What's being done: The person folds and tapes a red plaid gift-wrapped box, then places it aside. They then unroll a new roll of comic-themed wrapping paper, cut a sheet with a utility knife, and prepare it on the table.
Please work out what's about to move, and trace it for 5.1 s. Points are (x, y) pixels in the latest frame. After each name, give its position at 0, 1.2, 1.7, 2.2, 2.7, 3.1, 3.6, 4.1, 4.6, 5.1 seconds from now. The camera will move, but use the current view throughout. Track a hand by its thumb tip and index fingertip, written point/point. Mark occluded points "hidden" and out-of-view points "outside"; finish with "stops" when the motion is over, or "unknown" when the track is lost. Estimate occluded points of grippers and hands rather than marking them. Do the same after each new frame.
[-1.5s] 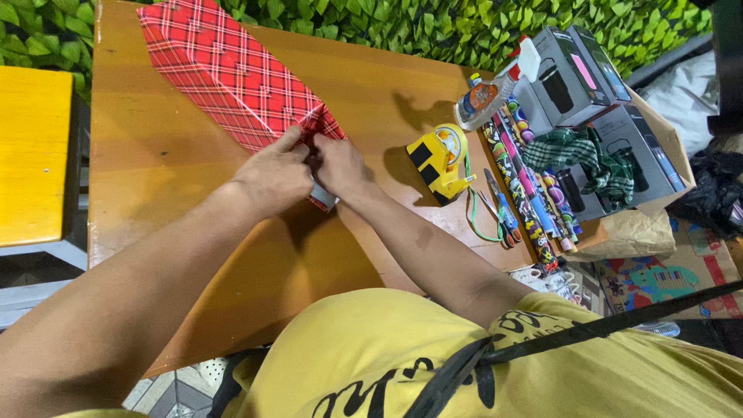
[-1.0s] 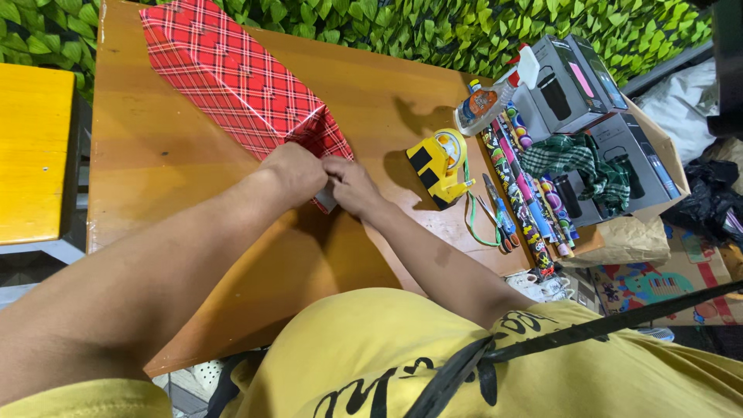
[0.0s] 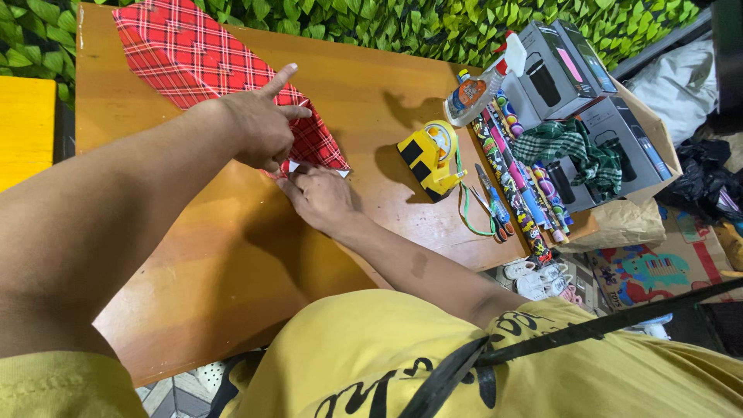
red plaid gift-wrapped box: (218, 79) (214, 78) (210, 76) (204, 84) (204, 83) (196, 83) (198, 81) (194, 90) (181, 82) (183, 82)
left hand: (272, 170)/(255, 171) (255, 154)/(255, 148) (299, 168)/(261, 154) (331, 136)/(305, 123) (304, 146)/(283, 129) (299, 141)/(287, 136) (274, 111)/(287, 138) (287, 109)/(294, 91) (265, 130)/(276, 96) (234, 139)/(263, 85)
right hand: (281, 183)/(299, 193) (277, 200)/(286, 176) (312, 172)/(313, 157) (319, 159)/(323, 147) (306, 149)/(311, 143) (298, 157)/(295, 143) (304, 147)/(309, 147) (298, 146)/(300, 141) (292, 160)/(296, 147) (243, 212)/(260, 177)

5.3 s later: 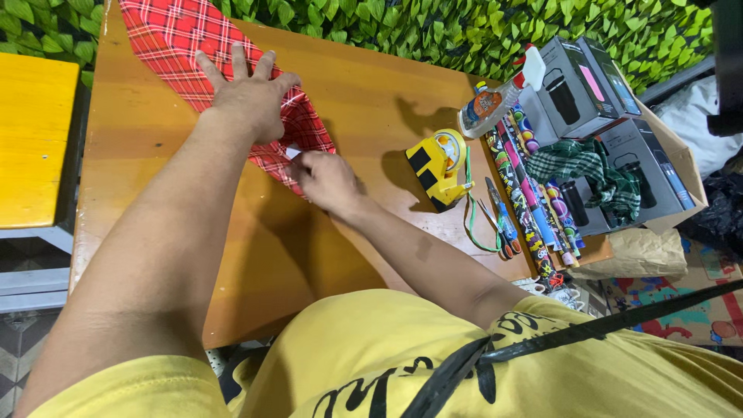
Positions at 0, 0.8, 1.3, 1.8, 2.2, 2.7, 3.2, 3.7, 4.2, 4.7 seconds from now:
left hand: (261, 131)/(293, 80) (259, 142)/(298, 81) (259, 139)/(300, 82) (270, 140)/(301, 81) (265, 146)/(302, 81) (293, 118)/(306, 79) (284, 127)/(301, 83) (276, 123)/(303, 80) (273, 124)/(301, 81) (278, 132)/(301, 81)
right hand: (288, 168)/(292, 171) (297, 174)/(310, 157) (286, 170)/(310, 137) (292, 154)/(307, 131) (274, 162)/(275, 156) (275, 160)/(279, 149) (293, 175)/(306, 166) (298, 156)/(297, 146) (275, 186)/(288, 185) (275, 196)/(282, 158)

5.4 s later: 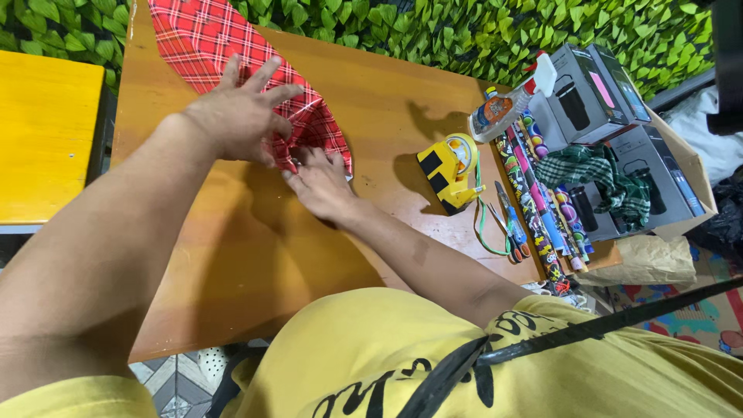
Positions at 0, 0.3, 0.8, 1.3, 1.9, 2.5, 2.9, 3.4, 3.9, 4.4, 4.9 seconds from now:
red plaid gift-wrapped box: (238, 72) (236, 70) (232, 69) (231, 71) (232, 71) (229, 71) (223, 72) stops
left hand: (268, 170)/(286, 137) (284, 150)/(285, 137) (281, 150)/(287, 135) (281, 132)/(299, 100) (279, 144)/(301, 105) (277, 142)/(302, 101) (280, 129)/(299, 97) (275, 124)/(296, 98) (272, 121)/(295, 99) (274, 122)/(295, 99) (281, 131)/(296, 100)
right hand: (286, 178)/(290, 167) (285, 169)/(301, 168) (308, 152)/(301, 153) (295, 136)/(300, 133) (296, 141)/(306, 130) (287, 163)/(288, 147) (291, 171)/(292, 143) (305, 184)/(309, 146) (327, 169)/(326, 159) (335, 163)/(334, 152) (306, 172)/(295, 151)

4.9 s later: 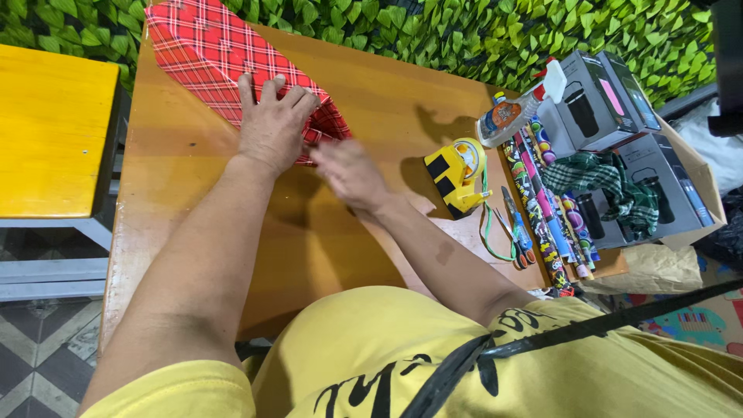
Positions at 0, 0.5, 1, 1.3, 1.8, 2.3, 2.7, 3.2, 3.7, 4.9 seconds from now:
right hand: (318, 172)/(308, 152) (320, 169)/(319, 152) (311, 173)/(302, 152) (342, 139)/(342, 125) (338, 153)/(325, 129) (333, 152)/(327, 144) (326, 164)/(314, 150) (316, 160)/(307, 154) (323, 171)/(318, 137) (323, 173)/(332, 126)

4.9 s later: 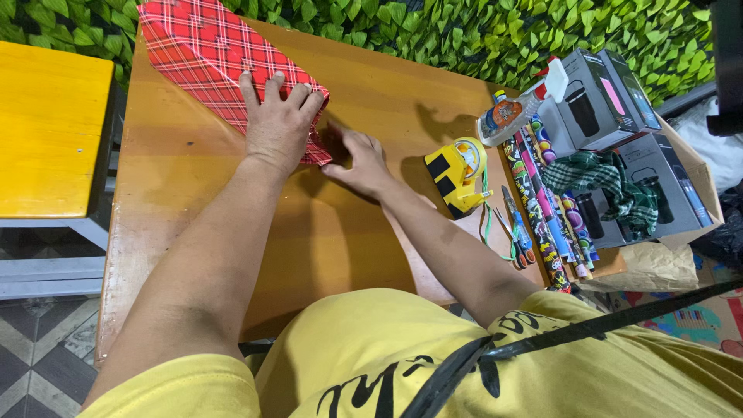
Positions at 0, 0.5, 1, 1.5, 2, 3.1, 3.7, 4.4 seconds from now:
right hand: (323, 170)/(332, 123) (330, 161)/(327, 151) (321, 163)/(309, 156) (324, 150)/(317, 143) (326, 151)/(319, 142) (314, 168)/(304, 160) (335, 160)/(313, 153) (318, 167)/(313, 158)

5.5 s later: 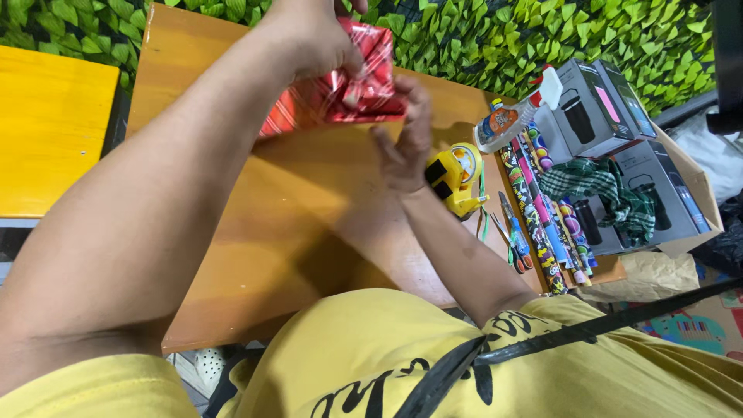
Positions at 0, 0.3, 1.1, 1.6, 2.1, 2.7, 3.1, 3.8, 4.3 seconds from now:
red plaid gift-wrapped box: (331, 84) (353, 131) (364, 147) (373, 152) (371, 150) (370, 136) (369, 135) (362, 141) (362, 135)
left hand: (362, 72)/(358, 10) (369, 54)/(369, 32) (402, 67)/(378, 81) (387, 83)/(374, 74) (409, 104)/(374, 69) (379, 95)/(344, 38) (375, 95)/(350, 49) (366, 158)/(380, 104) (380, 143)/(374, 100)
right hand: (367, 122)/(380, 88) (411, 99)/(399, 88) (406, 89)/(413, 97) (405, 94)/(389, 38) (398, 92)/(398, 61) (396, 100)/(401, 28) (433, 102)/(434, 63) (406, 135)/(413, 123) (406, 133)/(382, 94)

